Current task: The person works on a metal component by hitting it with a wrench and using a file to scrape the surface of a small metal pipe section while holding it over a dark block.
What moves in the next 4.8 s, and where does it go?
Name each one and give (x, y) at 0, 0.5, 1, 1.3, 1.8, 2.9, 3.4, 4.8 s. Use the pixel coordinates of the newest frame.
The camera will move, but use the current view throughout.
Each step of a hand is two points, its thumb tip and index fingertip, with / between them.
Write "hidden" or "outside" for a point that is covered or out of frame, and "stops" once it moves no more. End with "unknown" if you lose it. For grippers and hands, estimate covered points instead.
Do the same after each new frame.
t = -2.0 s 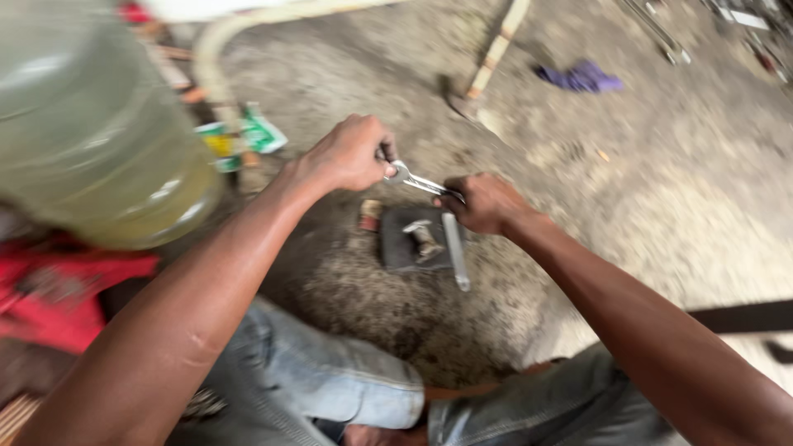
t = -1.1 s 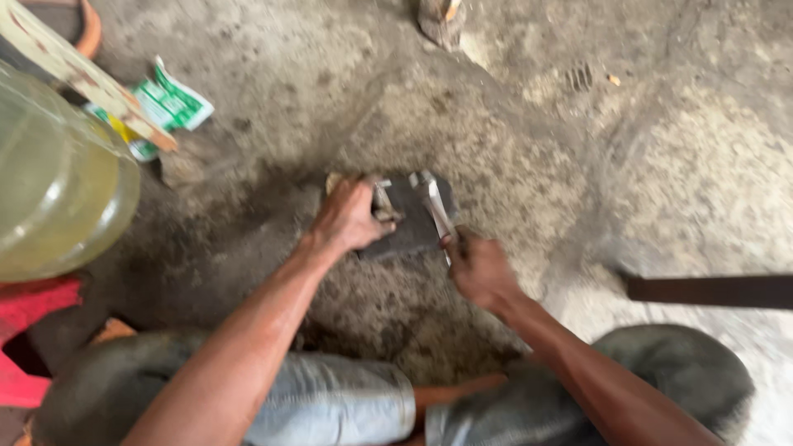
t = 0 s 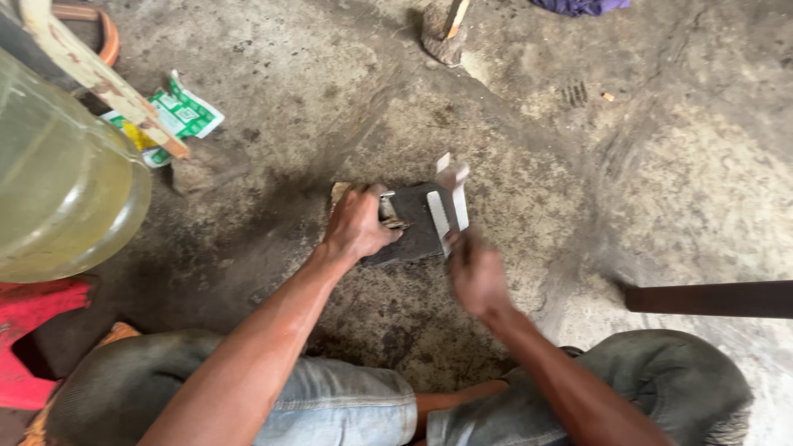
silver open-end wrench: (457, 208) (432, 238) (455, 206) (440, 220) (429, 240) (439, 222) (439, 217) (456, 202)
left hand: (394, 235)/(381, 201) (392, 231)/(380, 202) (392, 232)/(375, 192) (390, 233)/(376, 194) (392, 235)/(378, 196) (392, 235)/(377, 190) (392, 235)/(376, 189) (415, 229)/(386, 166)
right hand: (461, 233)/(446, 241) (441, 252)/(436, 263) (454, 237)/(447, 247) (442, 248)/(437, 259) (435, 260)/(433, 271) (442, 249)/(434, 259) (440, 240)/(429, 266) (450, 224)/(449, 242)

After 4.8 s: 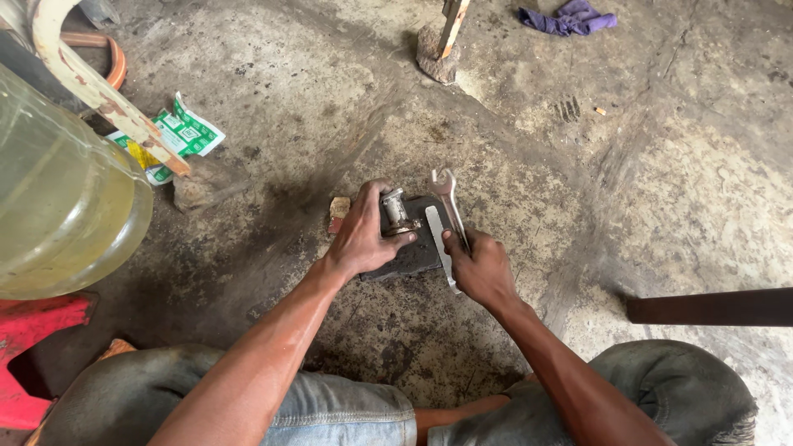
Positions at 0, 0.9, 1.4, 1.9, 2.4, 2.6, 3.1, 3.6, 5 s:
silver open-end wrench: (455, 216) (445, 212) (430, 230) (445, 211) (433, 230) (438, 225) (453, 215) (436, 213) (458, 192)
small flanged metal pipe section: (396, 212) (392, 210) (393, 209) (395, 211) (395, 212) (397, 214) (394, 211) (398, 212) (398, 236)
left hand: (415, 242)/(386, 181) (403, 238)/(385, 190) (403, 239)/(386, 191) (403, 238)/(388, 194) (402, 239)/(387, 193) (404, 240)/(389, 194) (404, 241)/(389, 191) (395, 225)/(403, 196) (388, 203)/(416, 222)
right hand: (449, 236)/(449, 254) (449, 234)/(449, 250) (439, 248)/(447, 268) (451, 231)/(456, 253) (445, 246)/(451, 263) (451, 242)/(455, 259) (465, 237)/(459, 250) (457, 227)/(462, 245) (463, 204)/(460, 218)

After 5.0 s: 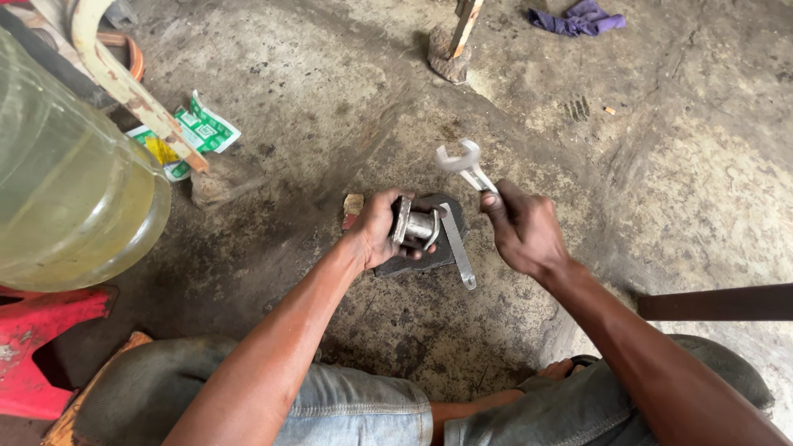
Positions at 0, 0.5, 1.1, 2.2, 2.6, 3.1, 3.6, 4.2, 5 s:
silver open-end wrench: (480, 180) (444, 213) (439, 219) (472, 181) (480, 172) (451, 205) (431, 213) (448, 193) (411, 226)
small flanged metal pipe section: (418, 225) (417, 230) (411, 227) (414, 217) (405, 210) (398, 201) (384, 187) (376, 185) (374, 188)
left hand: (408, 192)/(435, 211) (412, 194)/(432, 209) (414, 196)/(429, 210) (406, 191)/(423, 194) (394, 167)/(420, 189) (389, 179)/(412, 183) (370, 171)/(381, 165) (367, 182)/(380, 164) (365, 184)/(380, 171)
right hand: (486, 192)/(481, 206) (467, 219)/(467, 226) (464, 226)/(461, 231) (475, 197)/(474, 206) (489, 186)/(489, 193) (469, 218)/(468, 215) (449, 232)/(445, 230) (456, 223)/(451, 218) (438, 256)/(435, 256)

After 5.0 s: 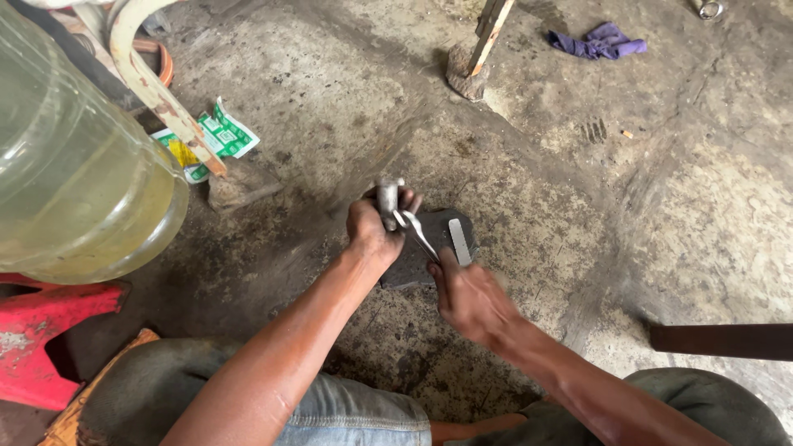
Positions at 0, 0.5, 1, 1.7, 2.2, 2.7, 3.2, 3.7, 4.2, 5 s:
silver open-end wrench: (423, 240) (450, 226) (429, 245) (471, 218) (456, 225) (458, 220) (434, 239) (475, 209) (433, 243) (468, 216)
small flanged metal pipe section: (388, 202) (386, 200) (388, 204) (412, 204) (414, 208) (413, 208) (412, 209) (411, 205) stops
left hand: (379, 197)/(394, 185) (374, 204)/(395, 191) (380, 199)/(398, 192) (400, 192)/(415, 197) (400, 195)/(413, 196) (399, 200)/(410, 198) (399, 198)/(410, 200) stops
right hand: (448, 272)/(445, 272) (454, 246)/(445, 240) (449, 269)/(448, 266) (474, 236)/(468, 238) (465, 243)/(462, 241) (463, 241)/(464, 251) (454, 264)/(462, 272) (473, 230)/(470, 234) (454, 263)/(457, 268) (468, 232)/(470, 239)

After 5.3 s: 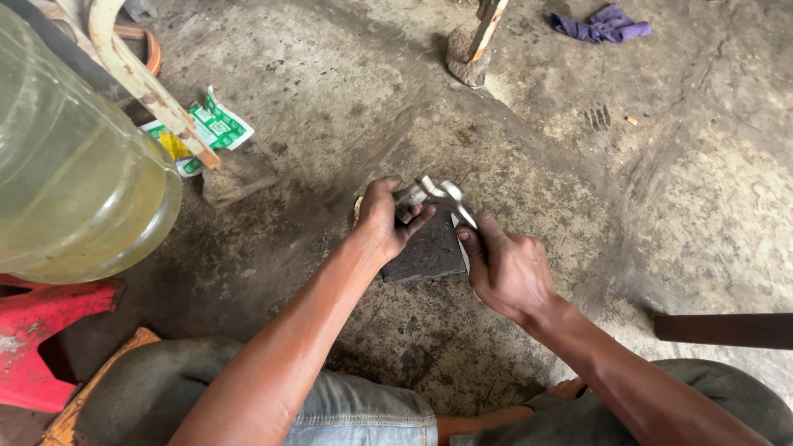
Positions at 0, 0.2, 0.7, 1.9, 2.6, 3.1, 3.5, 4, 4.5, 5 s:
silver open-end wrench: (462, 213) (442, 229) (447, 219) (450, 230) (474, 208) (457, 228) (460, 217) (458, 214) (472, 205) (450, 230)
left hand: (398, 186)/(411, 189) (398, 184)/(411, 188) (398, 175)/(415, 186) (371, 138)/(426, 162) (396, 154)/(434, 185) (390, 159)/(418, 165) (387, 166)/(406, 167) (383, 165)/(405, 164) (389, 174)/(415, 173) (383, 171)/(413, 172)
right hand: (466, 230)/(464, 232) (457, 251)/(458, 245) (460, 241)/(458, 243) (461, 245)/(460, 246) (481, 221)/(476, 228) (473, 240)/(474, 253) (466, 239)/(455, 252) (465, 244)/(451, 242) (473, 228)/(461, 241) (455, 242)/(453, 265)

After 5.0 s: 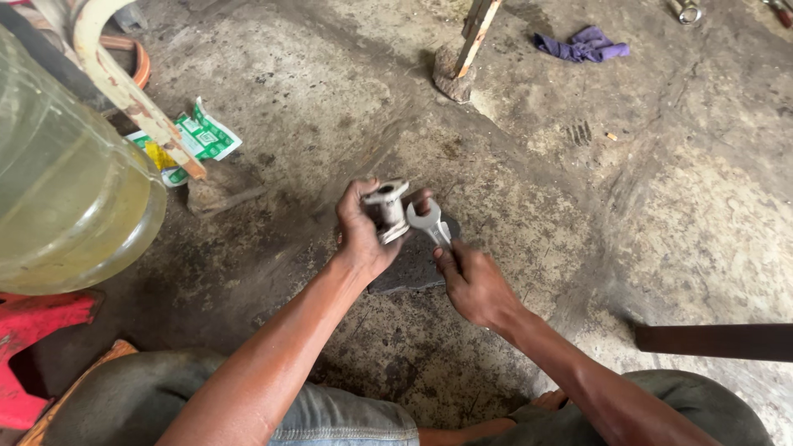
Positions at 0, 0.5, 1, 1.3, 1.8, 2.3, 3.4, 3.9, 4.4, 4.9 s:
silver open-end wrench: (440, 239) (489, 208) (435, 236) (437, 242) (473, 214) (450, 229) (452, 231) (458, 218) (439, 247) (472, 216)
right hand: (444, 250)/(442, 274) (480, 219)/(468, 244) (448, 256)/(444, 273) (442, 255)/(445, 281) (471, 228)/(463, 260) (449, 248)/(444, 273) (454, 249)/(448, 256) (454, 238)/(450, 267) (442, 251)/(446, 284) (468, 233)/(461, 266)

